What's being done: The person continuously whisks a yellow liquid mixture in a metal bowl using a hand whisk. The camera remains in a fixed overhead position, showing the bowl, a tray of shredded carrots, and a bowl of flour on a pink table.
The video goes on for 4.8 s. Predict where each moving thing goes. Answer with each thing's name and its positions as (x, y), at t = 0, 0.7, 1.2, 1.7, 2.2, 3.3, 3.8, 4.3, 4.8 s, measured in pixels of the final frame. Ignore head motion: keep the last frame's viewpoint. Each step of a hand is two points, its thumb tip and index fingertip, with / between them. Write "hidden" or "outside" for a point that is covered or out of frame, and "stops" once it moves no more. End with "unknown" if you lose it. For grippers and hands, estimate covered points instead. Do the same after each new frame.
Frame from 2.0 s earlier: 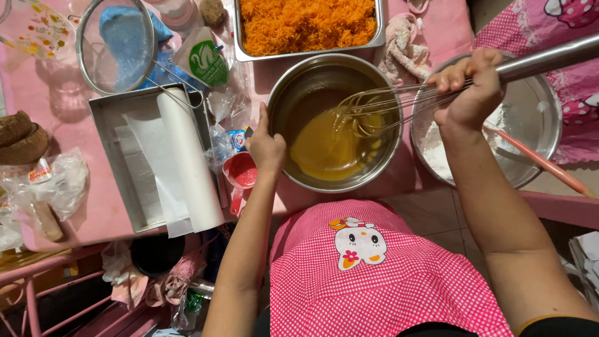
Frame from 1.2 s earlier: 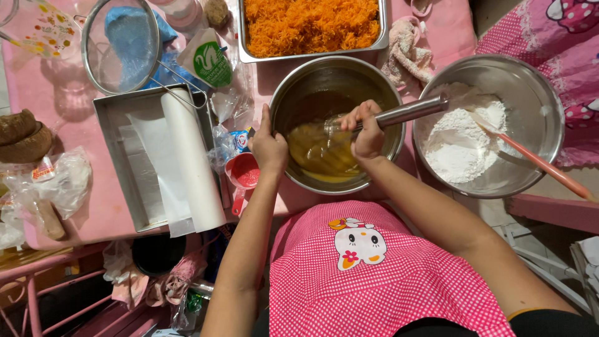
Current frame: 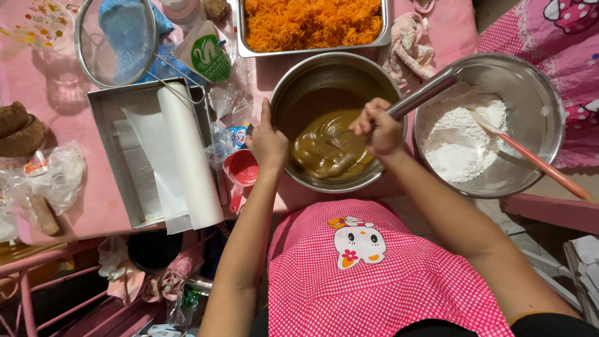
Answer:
large metal balloon whisk: (386, 116) (372, 91) (422, 73) (384, 109) (393, 84) (467, 84) (382, 86) (416, 99) (370, 110)
right hand: (368, 105)/(369, 118) (372, 68)/(364, 84) (415, 55)/(410, 72) (368, 98)/(369, 109) (391, 63)/(385, 80) (494, 50)/(484, 72) (391, 62)/(378, 75) (404, 81)/(405, 97) (354, 96)/(355, 113)

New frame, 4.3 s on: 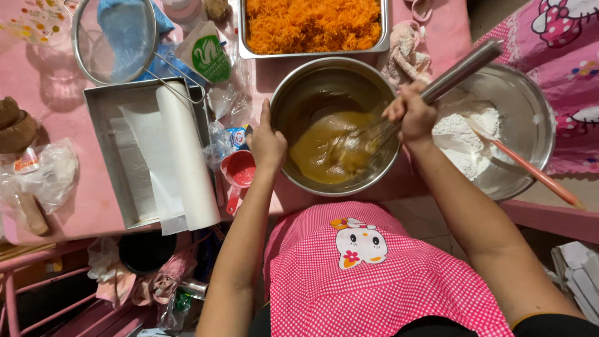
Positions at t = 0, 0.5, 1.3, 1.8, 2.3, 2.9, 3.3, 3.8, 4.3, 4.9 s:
large metal balloon whisk: (416, 103) (370, 113) (380, 103) (440, 97) (397, 83) (398, 100) (382, 80) (415, 101) (460, 83) (366, 108)
right hand: (404, 85)/(404, 100) (355, 99)/(355, 115) (370, 83)/(365, 99) (422, 83)/(425, 101) (404, 59)/(396, 70) (383, 87)/(385, 98) (378, 58)/(374, 68) (401, 89)/(402, 104) (447, 65)/(448, 80) (349, 93)/(350, 110)

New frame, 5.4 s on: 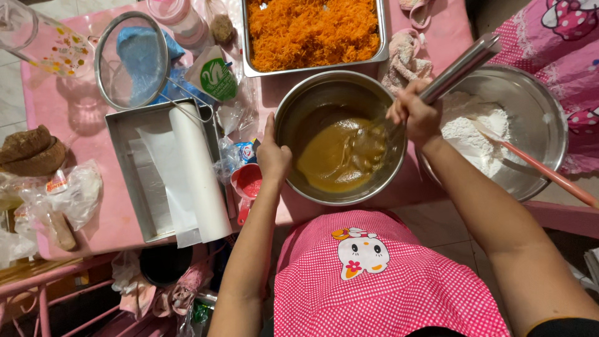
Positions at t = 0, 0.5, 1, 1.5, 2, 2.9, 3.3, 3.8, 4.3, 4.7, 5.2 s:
large metal balloon whisk: (419, 101) (370, 111) (430, 108) (462, 97) (432, 93) (427, 101) (373, 120) (424, 107) (442, 90) (367, 113) (416, 87)
right hand: (401, 91)/(405, 106) (355, 95)/(355, 109) (412, 93)/(417, 107) (448, 77)/(453, 91) (426, 68)/(422, 86) (419, 80)/(413, 95) (363, 100)/(359, 118) (410, 92)/(411, 107) (432, 71)/(430, 84) (350, 97)/(351, 113) (407, 70)/(408, 82)

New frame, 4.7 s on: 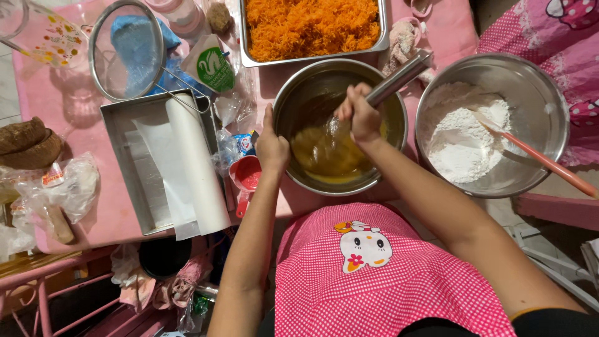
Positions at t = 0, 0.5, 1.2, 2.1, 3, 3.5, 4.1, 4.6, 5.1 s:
large metal balloon whisk: (367, 103) (417, 76) (428, 93) (456, 93) (371, 91) (426, 71) (358, 109) (410, 76) (393, 109)
right hand: (350, 87)/(351, 104) (408, 59)/(409, 71) (414, 77)/(416, 93) (443, 71)/(441, 87) (359, 73)/(358, 91) (419, 52)/(416, 67) (337, 97)/(341, 115) (407, 54)/(403, 69) (378, 98)/(382, 108)

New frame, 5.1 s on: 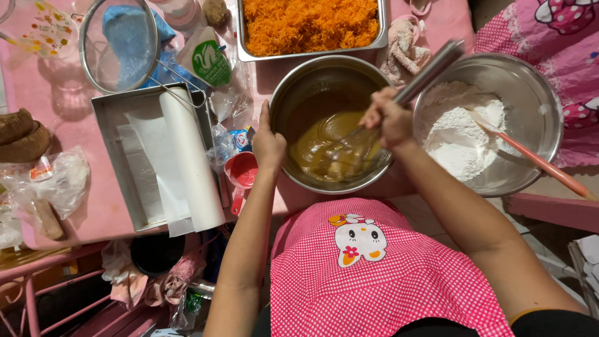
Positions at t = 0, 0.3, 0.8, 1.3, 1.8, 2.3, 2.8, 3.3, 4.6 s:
large metal balloon whisk: (391, 107) (452, 84) (459, 80) (384, 76) (402, 91) (376, 83) (414, 96) (461, 78) (377, 72)
right hand: (377, 95)/(380, 106) (437, 66)/(440, 82) (446, 58)/(448, 76) (386, 52)/(367, 79) (384, 81)/(388, 92) (371, 60)/(363, 76) (398, 83)/(401, 96) (457, 51)/(455, 69) (381, 47)/(368, 65)

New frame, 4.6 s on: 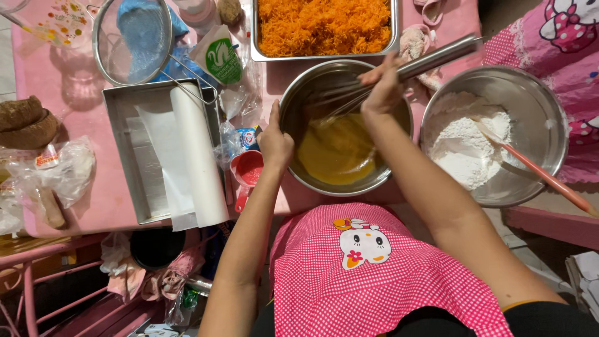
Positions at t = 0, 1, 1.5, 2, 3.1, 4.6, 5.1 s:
large metal balloon whisk: (389, 78) (391, 112) (471, 103) (468, 99) (436, 70) (395, 110) (385, 64)
left hand: (279, 137)/(275, 100) (282, 134)/(276, 101) (282, 137)/(275, 101) (281, 139)/(273, 101) (282, 124)/(277, 104) stops
right hand: (395, 54)/(381, 70) (384, 91)/(381, 105) (462, 78)/(459, 97) (458, 76)/(456, 95) (434, 46)/(429, 57) (375, 98)/(381, 108) (386, 39)/(380, 52)

